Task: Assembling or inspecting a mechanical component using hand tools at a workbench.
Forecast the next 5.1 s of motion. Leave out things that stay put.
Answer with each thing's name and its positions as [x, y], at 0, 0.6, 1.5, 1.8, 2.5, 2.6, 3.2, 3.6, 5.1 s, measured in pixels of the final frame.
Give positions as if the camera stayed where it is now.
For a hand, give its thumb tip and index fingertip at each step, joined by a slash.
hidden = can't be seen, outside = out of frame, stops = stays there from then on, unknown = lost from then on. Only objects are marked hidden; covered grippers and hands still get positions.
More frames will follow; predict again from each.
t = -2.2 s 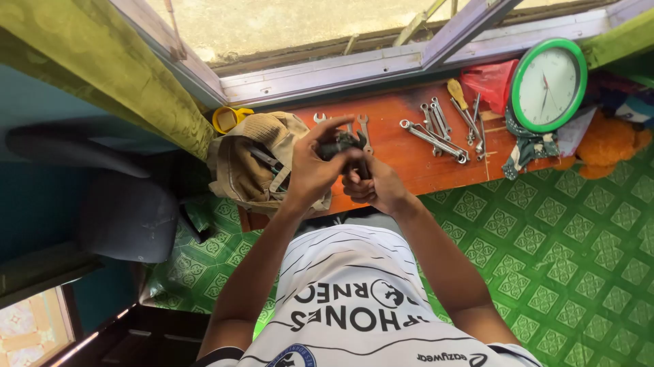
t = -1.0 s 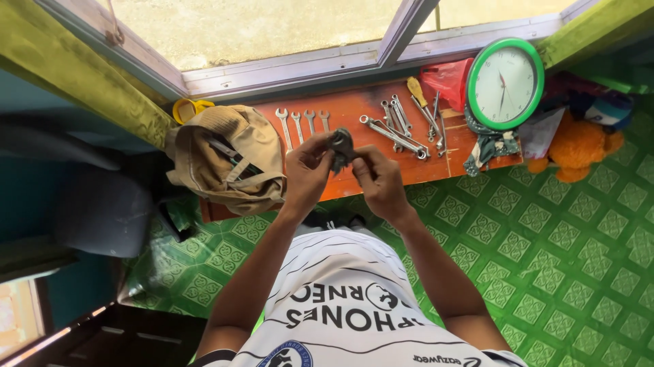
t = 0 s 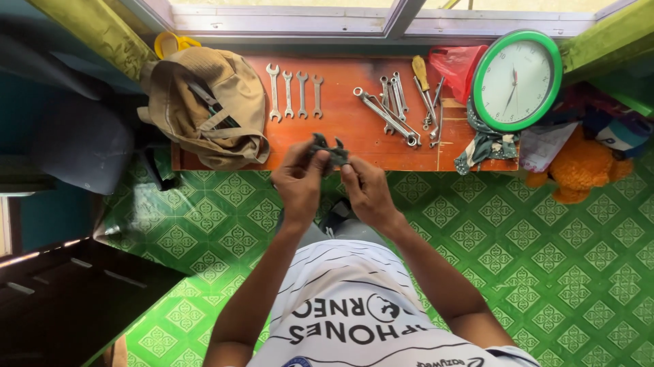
large dark open-end wrench: [337, 158] [336, 165] [314, 149] [300, 132] [263, 87] [260, 84] [254, 76] [251, 70] [282, 56]
small dark green rag: [331, 154] [331, 164] [307, 149] [286, 129] [230, 62] [235, 60] [230, 52] [233, 49] [254, 82]
left hand: [323, 153]/[319, 143] [328, 162]/[321, 151] [296, 143]/[290, 130] [296, 143]/[286, 117] [231, 61]/[234, 61] [236, 62]/[239, 65] [231, 60]/[234, 52] [237, 59]/[241, 55] [230, 69]/[234, 59]
right hand: [344, 166]/[346, 176] [342, 171]/[341, 166] [332, 161]/[318, 167] [301, 143]/[293, 137] [265, 106]/[258, 101] [262, 100]/[254, 94] [256, 89]/[245, 85] [254, 88]/[245, 88] [262, 70]/[271, 76]

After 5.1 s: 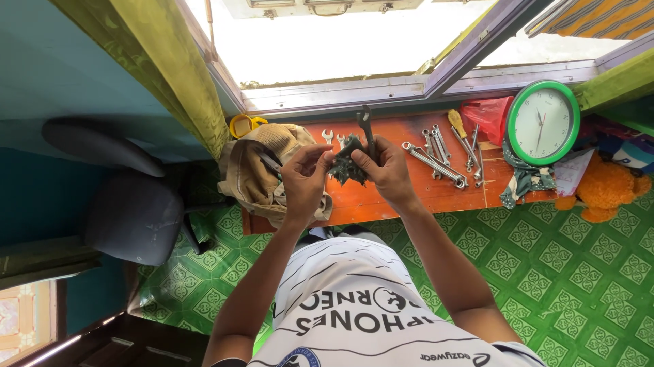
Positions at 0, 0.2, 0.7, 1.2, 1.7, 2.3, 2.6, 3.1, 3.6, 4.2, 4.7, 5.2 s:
large dark open-end wrench: [370, 141] [373, 140] [391, 147] [379, 144] [398, 139] [404, 140] [426, 129] [393, 154] [408, 153] [400, 161] [358, 167] [333, 154]
small dark green rag: [348, 162] [351, 158] [354, 154] [365, 155] [356, 155] [368, 158] [375, 158] [381, 142] [398, 152] [390, 148] [339, 146] [313, 130]
left hand: [330, 154]/[331, 146] [352, 174]/[341, 153] [328, 152]/[323, 150] [366, 178]/[351, 160] [351, 162]/[353, 156] [357, 163]/[356, 157] [358, 155]/[356, 153] [381, 144]/[379, 140] [400, 156]/[388, 140] [386, 148]/[382, 138] [341, 146]/[332, 129] [323, 143]/[322, 121]
right hand: [356, 153]/[360, 156] [357, 151]/[357, 151] [377, 150]/[382, 163] [370, 151]/[367, 155] [375, 150]/[393, 159] [372, 165]/[402, 161] [390, 142]/[416, 148] [397, 159]/[386, 165] [413, 159]/[402, 163] [403, 164]/[398, 173] [373, 172]/[383, 191] [345, 156]/[342, 177]

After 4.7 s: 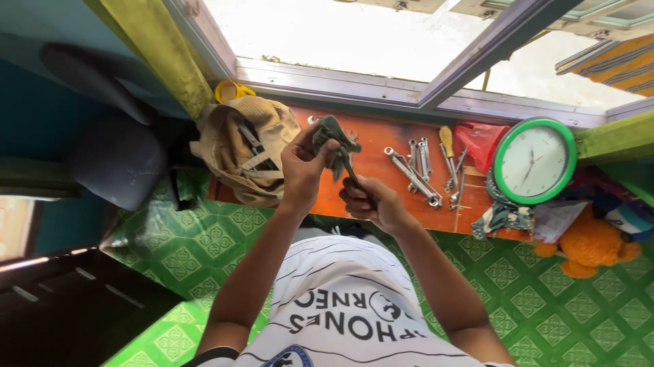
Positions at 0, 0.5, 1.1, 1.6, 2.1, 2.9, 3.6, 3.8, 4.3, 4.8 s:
large dark open-end wrench: [348, 166] [327, 148] [348, 149] [346, 159] [357, 158] [389, 156] [382, 143] [374, 141] [360, 146] [359, 144]
small dark green rag: [333, 141] [309, 120] [337, 144] [344, 153] [356, 140] [393, 138] [388, 124] [381, 127] [368, 131] [357, 118]
left hand: [335, 142]/[330, 123] [316, 134]/[321, 112] [336, 146]/[342, 143] [343, 153]/[352, 149] [356, 146]/[361, 139] [390, 144]/[395, 139] [383, 126]/[387, 121] [379, 137]/[381, 131] [363, 138]/[368, 132] [353, 124]/[360, 121]
right hand: [362, 175]/[368, 195] [338, 152]/[331, 173] [352, 155]/[338, 160] [351, 163]/[341, 173] [363, 161]/[350, 158] [397, 155]/[383, 155] [384, 145]/[375, 159] [378, 147]/[370, 157] [365, 149]/[356, 161] [362, 152]/[351, 166]

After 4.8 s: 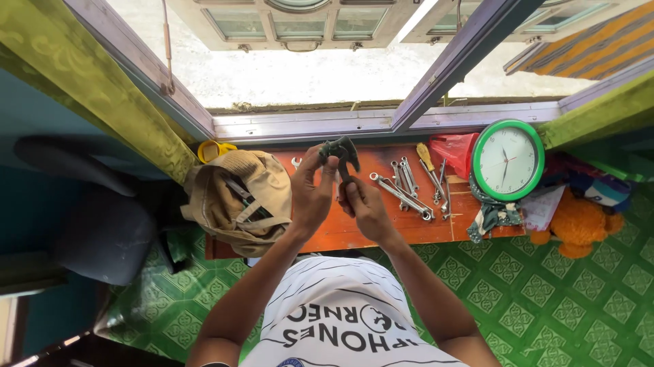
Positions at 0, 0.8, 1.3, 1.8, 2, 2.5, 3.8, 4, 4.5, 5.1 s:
large dark open-end wrench: [344, 175] [357, 180] [353, 170] [365, 172] [362, 176] [358, 175] [359, 176] [354, 176] [369, 175] [377, 185]
small dark green rag: [338, 153] [348, 162] [353, 154] [369, 162] [357, 159] [360, 160] [365, 164] [355, 156] [370, 156] [376, 175]
left hand: [336, 159]/[342, 155] [343, 169]/[348, 158] [350, 169]/[354, 169] [361, 174]/[362, 166] [354, 168]/[354, 161] [358, 178]/[360, 171] [359, 179]/[360, 172] [348, 164]/[353, 158] [366, 167]/[368, 165] [375, 180]/[380, 176]
right hand: [349, 183]/[341, 197] [360, 182]/[355, 199] [359, 172]/[349, 188] [368, 173]/[362, 191] [364, 179]/[358, 195] [360, 175]/[349, 191] [360, 178]/[353, 194] [358, 183]/[349, 198] [369, 181]/[362, 198] [385, 187]/[394, 202]

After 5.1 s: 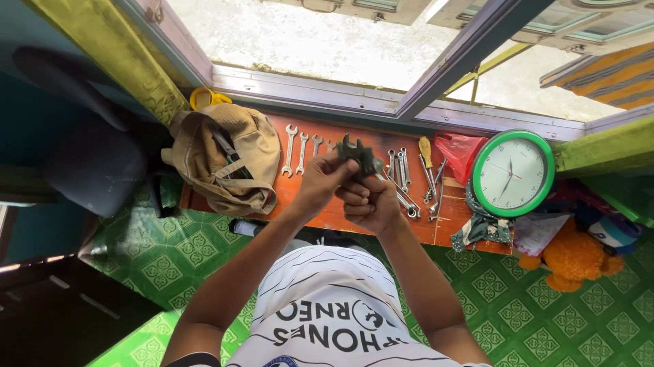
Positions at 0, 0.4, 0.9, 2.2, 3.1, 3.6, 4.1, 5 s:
large dark open-end wrench: [356, 170] [349, 165] [330, 166] [308, 157] [300, 157] [311, 154] [306, 160] [304, 174]
small dark green rag: [357, 159] [344, 147] [325, 146] [297, 167] [288, 178] [288, 172] [292, 182] [304, 150]
left hand: [354, 164]/[361, 161] [343, 160]/[342, 152] [325, 154]/[327, 141] [290, 171]/[293, 158] [284, 173]/[288, 165] [290, 168]/[291, 162] [292, 175]/[296, 173] [295, 166]/[301, 141]
right hand: [364, 174]/[369, 192] [351, 172]/[344, 184] [332, 186]/[332, 177] [325, 156]/[337, 143] [300, 159]/[303, 147] [321, 153]/[322, 147] [311, 160]/[309, 148] [309, 183]/[312, 175]

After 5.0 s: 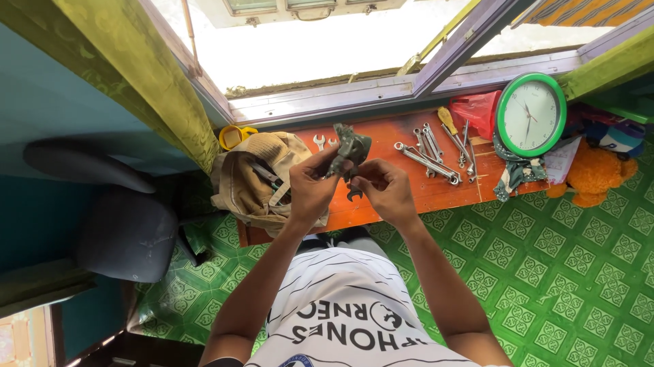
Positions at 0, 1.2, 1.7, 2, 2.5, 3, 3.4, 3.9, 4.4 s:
large dark open-end wrench: [348, 173] [358, 165] [367, 151] [370, 153] [380, 155] [375, 157] [361, 149] [343, 149] [351, 155]
small dark green rag: [348, 150] [349, 146] [357, 133] [363, 134] [371, 137] [370, 135] [354, 139] [345, 143] [353, 153]
left hand: [345, 167]/[342, 143] [353, 153]/[347, 137] [360, 138]/[352, 122] [366, 139]/[359, 121] [375, 141]/[368, 126] [374, 140]/[369, 126] [346, 142]/[351, 139] [340, 149]/[344, 140] [344, 152]/[351, 147]
right hand: [356, 180]/[356, 172] [358, 185]/[353, 180] [371, 168]/[370, 155] [371, 173]/[369, 161] [382, 174]/[381, 162] [379, 175]/[369, 169] [367, 163]/[359, 163] [348, 164]/[342, 166] [355, 172]/[347, 170]

